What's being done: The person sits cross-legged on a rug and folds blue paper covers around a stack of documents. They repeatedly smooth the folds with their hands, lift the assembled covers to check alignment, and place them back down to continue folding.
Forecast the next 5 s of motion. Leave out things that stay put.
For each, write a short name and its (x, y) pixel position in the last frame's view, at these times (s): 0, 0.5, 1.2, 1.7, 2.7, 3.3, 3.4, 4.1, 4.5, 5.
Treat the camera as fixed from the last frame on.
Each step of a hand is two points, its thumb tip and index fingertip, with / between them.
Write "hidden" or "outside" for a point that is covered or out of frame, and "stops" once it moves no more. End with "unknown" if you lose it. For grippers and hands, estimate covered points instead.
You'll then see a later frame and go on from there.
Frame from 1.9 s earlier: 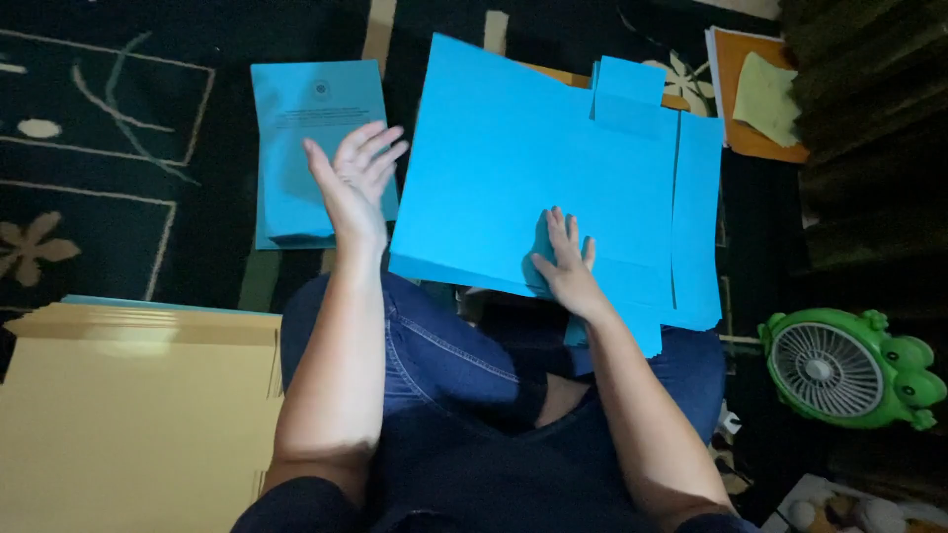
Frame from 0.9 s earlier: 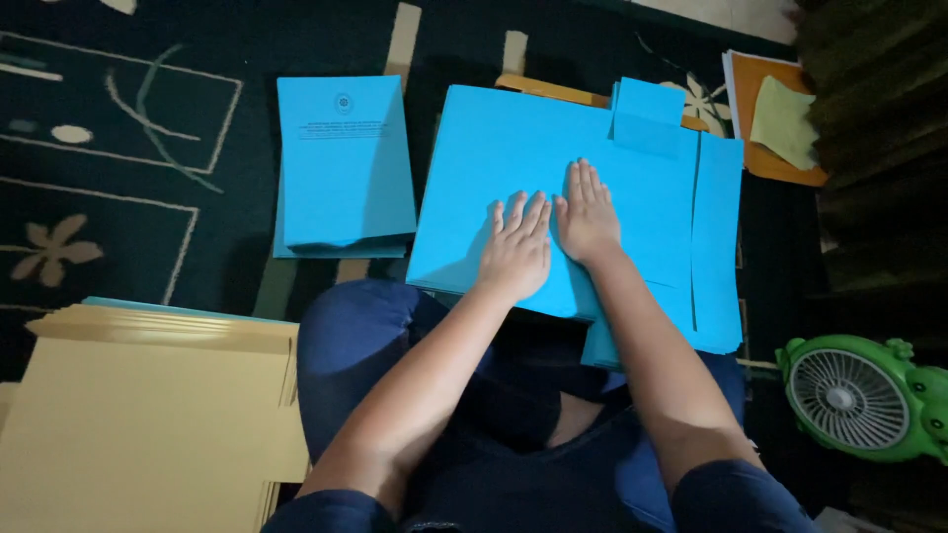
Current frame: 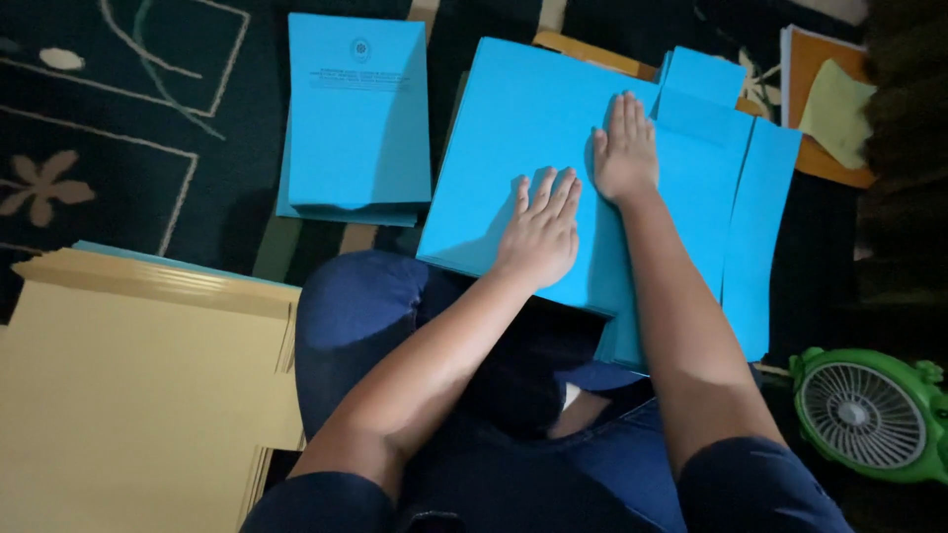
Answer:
blue paper folder cover: (590, 178) (587, 179) (589, 185) (589, 184) (602, 193) (600, 187) (598, 186) (605, 187) stops
left hand: (577, 223)/(579, 180) (571, 226)/(578, 186) (571, 227)/(575, 184) (568, 224)/(574, 183) (608, 252)/(617, 224) (613, 262)/(623, 227) (612, 262)/(623, 226) (609, 255)/(625, 220) (607, 252)/(620, 214) (605, 243)/(615, 206)
right hand: (599, 129)/(620, 97) (596, 140)/(618, 109) (590, 202)/(606, 165) (585, 185)/(609, 152) (708, 314)/(695, 308) (634, 284)/(644, 251) (663, 276)/(685, 246) (610, 259)/(626, 223) (613, 250)/(630, 216) (642, 245)/(660, 217)

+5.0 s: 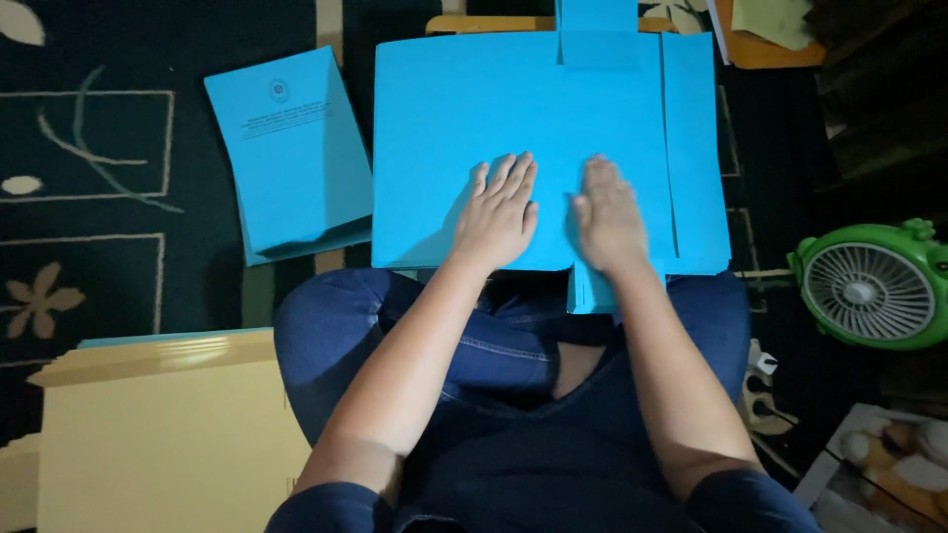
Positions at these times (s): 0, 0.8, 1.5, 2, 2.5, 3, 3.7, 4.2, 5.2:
blue paper folder cover: (524, 151) (529, 152) (539, 152) (539, 154) (536, 155) (537, 156) (530, 156) (539, 153) (543, 154)
left hand: (535, 204)/(537, 167) (536, 205)/(537, 165) (582, 227)/(551, 167) (584, 228)/(552, 167) (585, 230)/(554, 162) (585, 227)/(554, 165) (585, 229)/(554, 167) (574, 218)/(555, 168) (577, 223)/(554, 165)
right hand: (577, 196)/(590, 163) (629, 193)/(661, 175) (648, 200)/(687, 169) (648, 181)/(675, 152) (648, 94)/(669, 61) (649, 164)/(669, 126) (650, 74)/(668, 43) (647, 206)/(666, 169) (564, 71)/(583, 30)

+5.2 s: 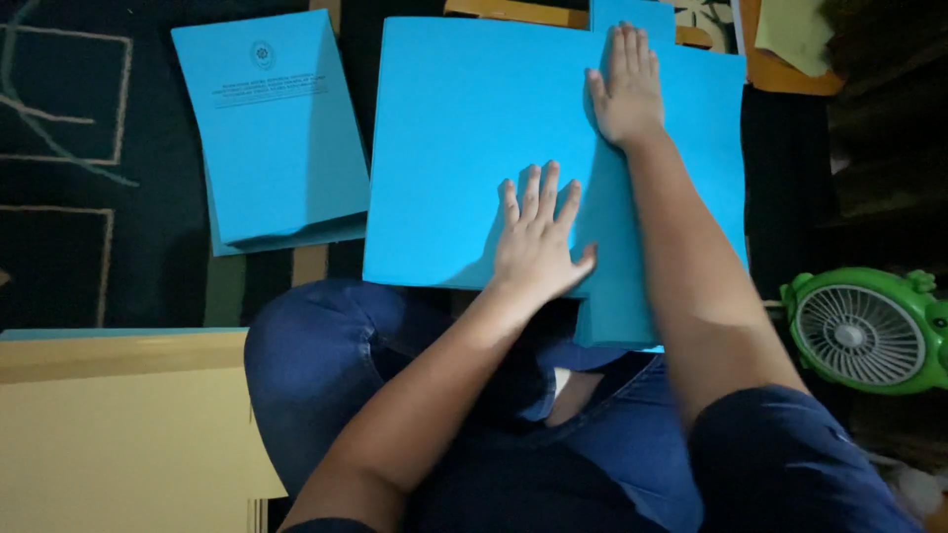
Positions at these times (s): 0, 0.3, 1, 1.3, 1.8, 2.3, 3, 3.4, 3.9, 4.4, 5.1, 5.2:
blue paper folder cover: (557, 160) (559, 160) (575, 167) (599, 174) (611, 163) (617, 178) (527, 190) stops
blue paper folder cover: (274, 124) (274, 124) (274, 124) (274, 124) (274, 124) (274, 124) (274, 124) (268, 118) (278, 118) (163, 84) (665, 181) (668, 183)
left hand: (594, 246)/(577, 180) (594, 244)/(576, 179) (596, 239)/(564, 175) (598, 227)/(572, 170) (605, 82)/(585, 38) (586, 195)/(578, 148) (347, 175)/(354, 160) (216, 207)/(221, 210) (203, 199)/(191, 193) (54, 169)/(72, 166) (548, 222)/(559, 205) (551, 228)/(565, 204)
right hand: (591, 72)/(616, 30) (577, 68)/(599, 27) (653, 207)/(708, 181) (656, 234)/(707, 204) (663, 229)/(712, 202) (660, 231)/(707, 203) (486, 275)/(506, 217) (292, 192)/(314, 181) (344, 204)/(367, 174) (286, 162)/(320, 109) (735, 247)/(761, 216) (736, 245)/(763, 213)

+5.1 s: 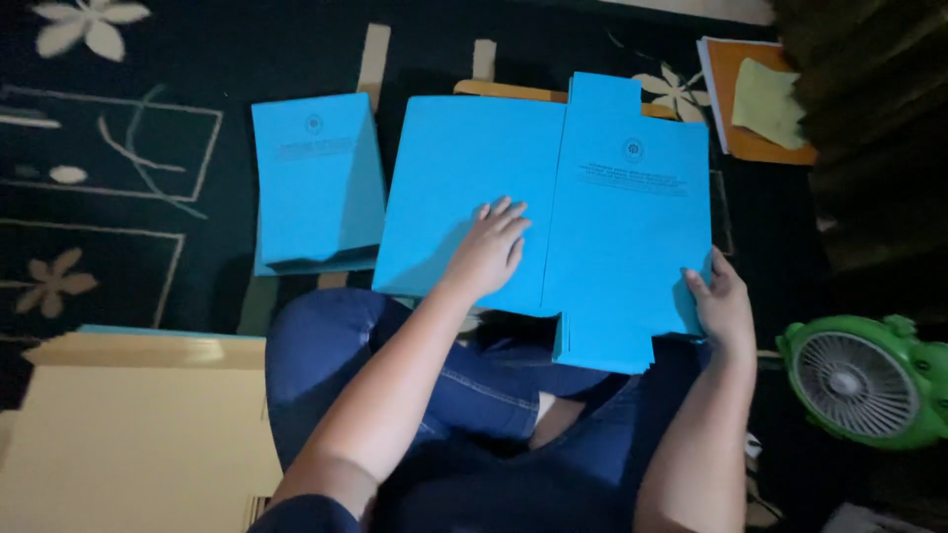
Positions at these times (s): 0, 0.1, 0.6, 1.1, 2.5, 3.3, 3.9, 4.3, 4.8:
blue paper folder cover: (628, 215) (631, 217) (623, 213) (622, 213) (624, 200) (527, 199) (526, 207) stops
left hand: (519, 239)/(530, 227) (521, 244)/(534, 226) (546, 270)/(545, 220) (541, 272)/(543, 222) (537, 267)/(542, 225) (314, 214)/(337, 145) (513, 233)/(512, 202) (509, 236)/(509, 204) (505, 240)/(508, 204)
right hand: (691, 270)/(714, 244) (694, 270)/(717, 243) (678, 257)/(703, 239) (682, 264)/(692, 262) (705, 246)/(683, 231) (532, 277)/(523, 249) (534, 283)/(533, 239) (523, 189)/(534, 157) (522, 213)/(534, 181)

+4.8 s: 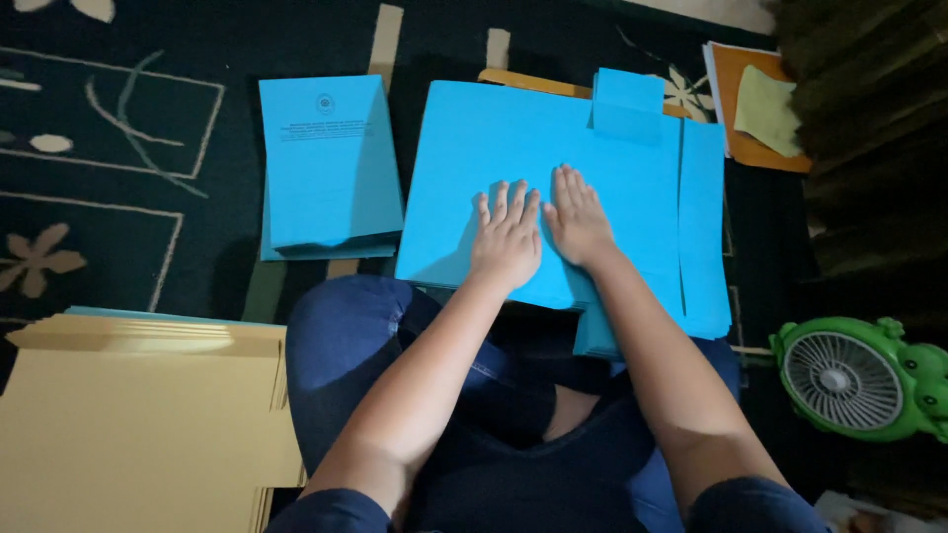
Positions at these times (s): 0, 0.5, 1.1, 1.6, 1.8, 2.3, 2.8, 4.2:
blue paper folder cover: (548, 198) (549, 199) (545, 197) (550, 197) (552, 197) (552, 201) (557, 204) (574, 205)
left hand: (534, 230)/(537, 194) (534, 227)/(537, 190) (534, 232)/(533, 193) (535, 228)/(532, 187) (536, 227)/(534, 187) (532, 230)/(536, 193) (567, 243)/(550, 201) (578, 265)/(569, 224)
right hand: (544, 204)/(556, 173) (540, 128)/(558, 101) (545, 249)/(557, 209) (546, 123)/(563, 95) (546, 130)/(564, 101) (537, 276)/(552, 234) (624, 261)/(636, 235) (713, 298)/(711, 269)

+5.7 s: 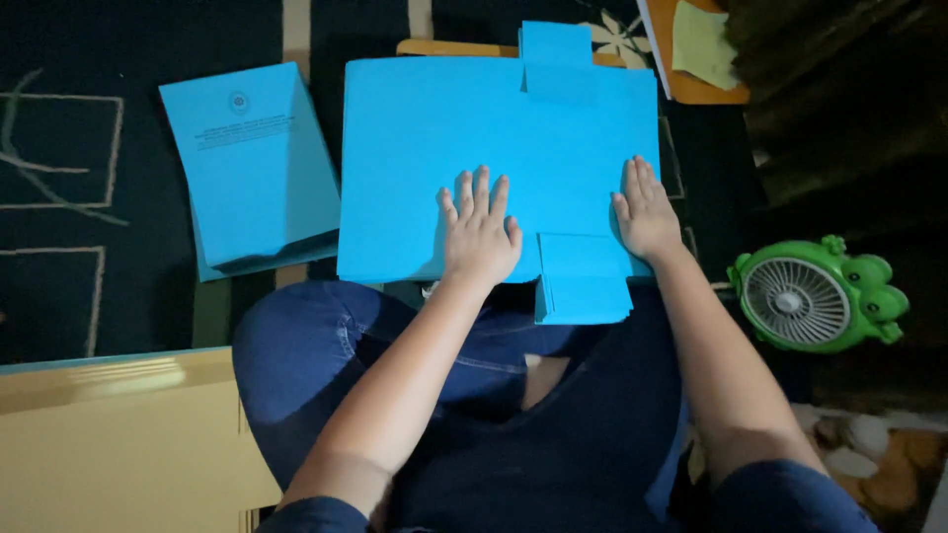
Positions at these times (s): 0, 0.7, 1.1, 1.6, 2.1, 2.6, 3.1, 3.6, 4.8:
blue paper folder cover: (501, 170) (500, 169) (506, 170) (507, 173) (509, 170) (505, 170) (509, 166) (512, 166) (528, 167)
left hand: (511, 220)/(503, 181) (518, 217)/(503, 172) (516, 219)/(507, 178) (516, 222)/(508, 182) (515, 222)/(505, 179) (516, 224)/(504, 178) (517, 224)/(500, 173) (515, 220)/(499, 170) (528, 93)/(497, 65)
right hand: (616, 192)/(630, 164) (611, 98)/(625, 72) (619, 190)/(628, 159) (645, 217)/(621, 242) (534, 253)/(547, 234) (548, 204)/(580, 173) (521, 82)/(557, 55) (501, 88)/(515, 49) (606, 211)/(645, 190)

